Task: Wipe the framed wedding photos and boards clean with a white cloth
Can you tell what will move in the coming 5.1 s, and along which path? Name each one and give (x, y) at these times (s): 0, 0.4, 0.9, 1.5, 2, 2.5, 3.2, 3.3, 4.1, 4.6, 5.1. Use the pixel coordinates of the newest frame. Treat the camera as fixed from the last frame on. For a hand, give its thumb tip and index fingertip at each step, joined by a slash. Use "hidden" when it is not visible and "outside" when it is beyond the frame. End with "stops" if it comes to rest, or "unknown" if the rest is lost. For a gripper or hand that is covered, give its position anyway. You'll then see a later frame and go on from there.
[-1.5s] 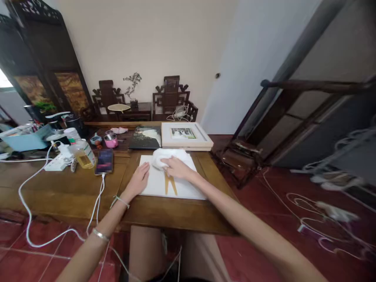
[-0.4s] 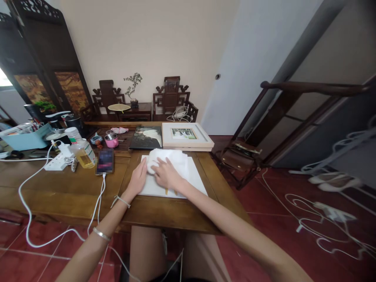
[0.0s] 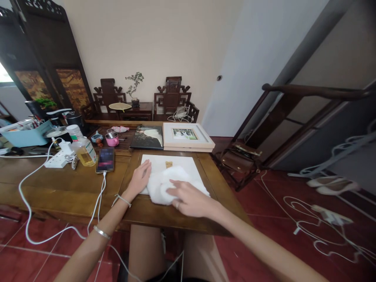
white cloth: (173, 184) (165, 158) (187, 160) (197, 184) (188, 157) (202, 184) (203, 182) (206, 191) (194, 176) (186, 164) (178, 192)
right hand: (175, 201)/(171, 203) (155, 159)/(153, 159) (182, 160)/(179, 162) (204, 194)/(200, 197) (187, 161)/(185, 164) (211, 191)/(207, 196) (208, 193)/(207, 197) (214, 203)/(212, 208) (187, 187)/(181, 188) (179, 166)/(176, 169) (175, 217)/(166, 216)

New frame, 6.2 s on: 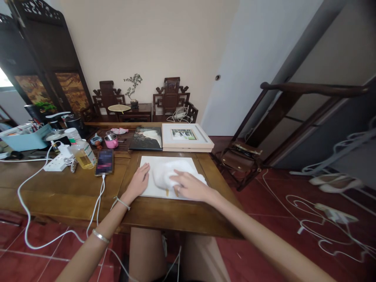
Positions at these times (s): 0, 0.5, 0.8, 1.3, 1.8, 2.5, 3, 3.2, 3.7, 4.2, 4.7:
white cloth: (175, 173) (160, 174) (174, 185) (156, 156) (197, 166) (189, 156) (206, 194) (196, 174) (195, 168) (197, 176) (195, 171)
left hand: (148, 174)/(153, 167) (138, 162)/(144, 158) (151, 171)/(153, 167) (150, 174)/(154, 168) stops
right hand: (176, 185)/(172, 188) (155, 195)/(148, 195) (176, 200)/(173, 204) (149, 159)/(146, 161) (195, 173)/(195, 177) (187, 159)/(186, 162) (217, 209)/(219, 215) (200, 180)/(197, 182) (190, 174)/(191, 179) (198, 185)/(197, 189) (192, 182)/(188, 184)

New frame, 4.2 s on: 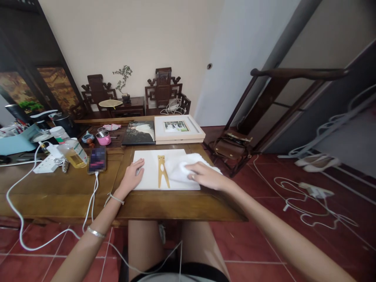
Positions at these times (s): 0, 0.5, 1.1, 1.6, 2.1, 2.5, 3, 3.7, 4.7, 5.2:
white cloth: (188, 167) (187, 162) (184, 153) (192, 180) (178, 152) (187, 187) (171, 154) (168, 159) (160, 155) (164, 154)
right hand: (189, 175)/(189, 179) (184, 173)/(180, 175) (177, 163)/(175, 163) (198, 198)/(197, 201) (170, 158)/(170, 161) (192, 209)/(183, 212) (160, 164)/(156, 161) (160, 168)/(157, 168) (153, 162)/(152, 163) (153, 154)/(153, 157)

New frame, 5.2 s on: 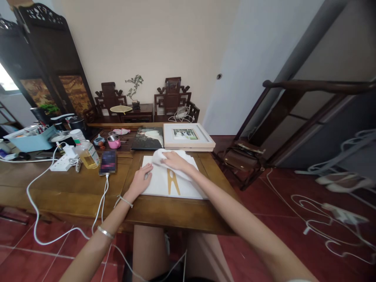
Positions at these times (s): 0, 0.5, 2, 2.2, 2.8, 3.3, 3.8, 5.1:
white cloth: (174, 161) (208, 196) (194, 159) (197, 164) (195, 166) (186, 185) (176, 161) (174, 158)
right hand: (163, 160)/(162, 162) (209, 214)/(208, 216) (188, 162)/(187, 165) (191, 174)/(192, 177) (187, 168)/(186, 172) (184, 204)/(178, 206) (164, 167)/(163, 166) (164, 157)/(163, 159)

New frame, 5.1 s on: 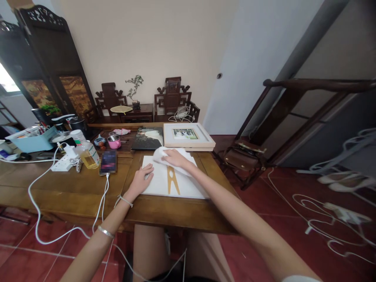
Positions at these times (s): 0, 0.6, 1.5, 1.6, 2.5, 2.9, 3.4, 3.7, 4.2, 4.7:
white cloth: (173, 157) (206, 191) (176, 174) (176, 163) (194, 171) (162, 157) (199, 178) (201, 183) (183, 162) (188, 185)
left hand: (154, 173)/(156, 169) (153, 174)/(157, 170) (153, 174)/(156, 169) (153, 173)/(155, 167) (153, 173)/(157, 169) (153, 172)/(158, 167) (152, 173)/(156, 168) (153, 173)/(157, 168) (152, 172)/(155, 167) (147, 172)/(148, 164)
right hand: (164, 157)/(163, 159) (204, 202)/(205, 205) (173, 184)/(171, 184) (168, 170)/(167, 170) (190, 181)/(192, 185) (152, 163)/(151, 163) (198, 193)/(193, 196) (203, 196)/(202, 198) (171, 164)/(170, 167) (190, 201)/(189, 204)

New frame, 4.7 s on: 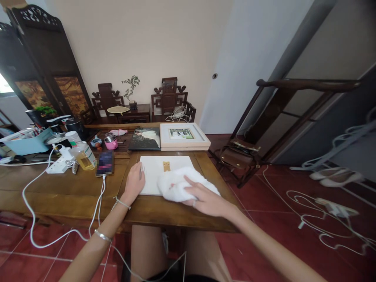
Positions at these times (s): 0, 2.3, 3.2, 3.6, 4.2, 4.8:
white cloth: (184, 184) hidden (203, 185) stops
white wedding photo board with yellow stand: (168, 175) (167, 190) (143, 182) (142, 176) (139, 162) (144, 144)
dark wedding photo board: (145, 139) (145, 139) (145, 139) (144, 139) (139, 131) (143, 125)
left hand: (144, 172)/(145, 164) (150, 216)/(150, 200) (133, 194)/(131, 190) (134, 186)/(133, 184) (136, 173)/(126, 174) (142, 152)/(140, 154)

